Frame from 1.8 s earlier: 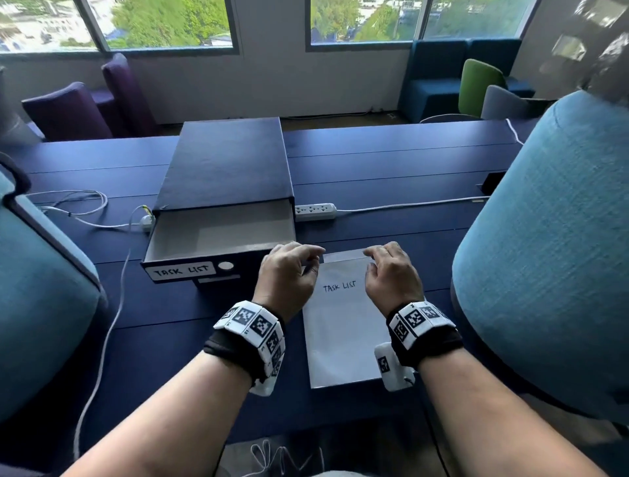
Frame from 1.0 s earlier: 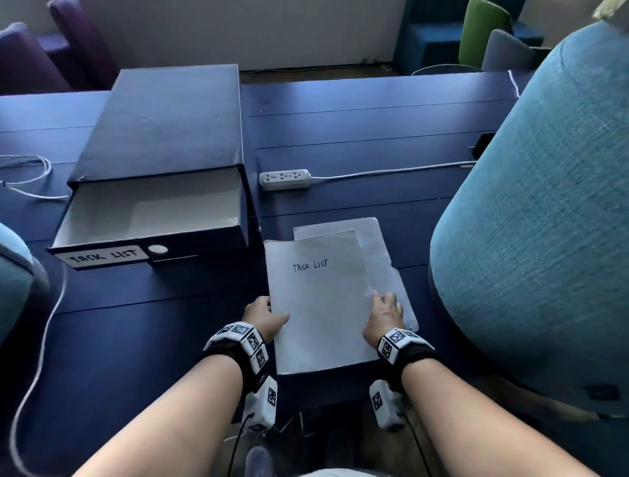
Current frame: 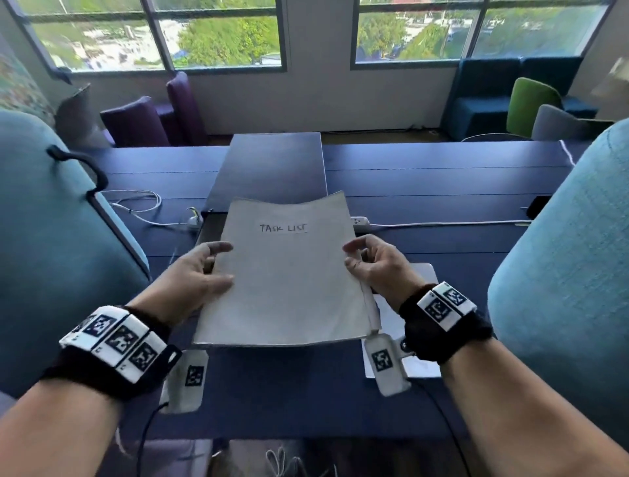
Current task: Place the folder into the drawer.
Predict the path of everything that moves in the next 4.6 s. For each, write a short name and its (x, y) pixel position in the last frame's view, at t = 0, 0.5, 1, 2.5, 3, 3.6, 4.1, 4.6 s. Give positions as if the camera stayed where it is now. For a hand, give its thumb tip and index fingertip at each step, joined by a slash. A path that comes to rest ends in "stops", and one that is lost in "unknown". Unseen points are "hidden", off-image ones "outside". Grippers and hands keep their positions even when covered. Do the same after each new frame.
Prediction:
white folder marked TASK LIST: (286, 272) (254, 261) (263, 234) hidden hidden hidden hidden hidden
dark drawer labelled TASK LIST: (211, 231) (211, 231) (211, 231) (258, 217) (268, 222) stops
dark drawer labelled I.T: hidden hidden hidden (266, 240) (276, 245) (275, 271) (274, 268) (264, 270)
left hand: (241, 283)/(234, 249) (193, 291)/(202, 263) (229, 243)/(227, 236) (216, 227)/(221, 210) (208, 226)/(219, 209) (211, 225)/(222, 209) (221, 235)/(229, 216) (311, 253)/(316, 237)
right hand: (344, 260)/(343, 250) (312, 247)/(311, 247) (311, 258)/(307, 245) (300, 249)/(287, 226) (287, 275)/(274, 243) (282, 305)/(268, 278) (301, 283)/(295, 277) (378, 282)/(371, 270)

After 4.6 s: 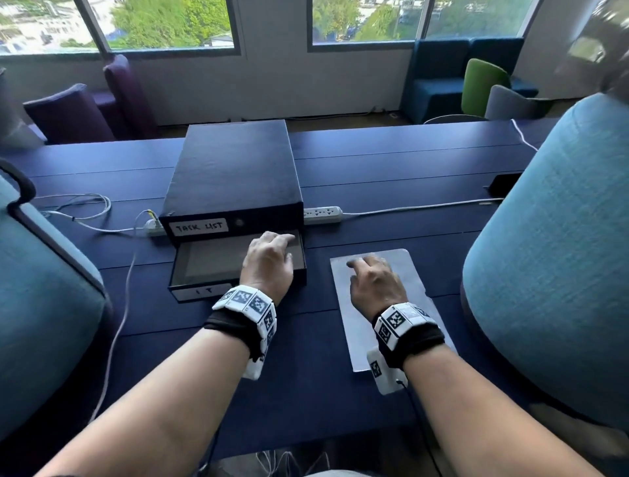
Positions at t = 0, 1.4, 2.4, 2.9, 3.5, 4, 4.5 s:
white folder marked I.T: (389, 307) (383, 299) (258, 312) (242, 305) (237, 280) (237, 266) (237, 255)
dark drawer labelled I.T: (236, 272) (190, 272) (190, 272) (190, 272) (190, 272) (190, 272) (249, 273)
left hand: (286, 253)/(291, 236) (357, 313)/(350, 297) (204, 333)/(179, 283) (164, 348)/(182, 326) (187, 330)/(188, 292) (204, 303)/(201, 279) (204, 276)/(203, 259)
right hand: (358, 276)/(350, 264) (411, 324)/(425, 296) (310, 301)/(301, 279) (299, 293)/(291, 287) (293, 269)/(294, 262) (284, 270)/(285, 264) (293, 280)/(275, 272)

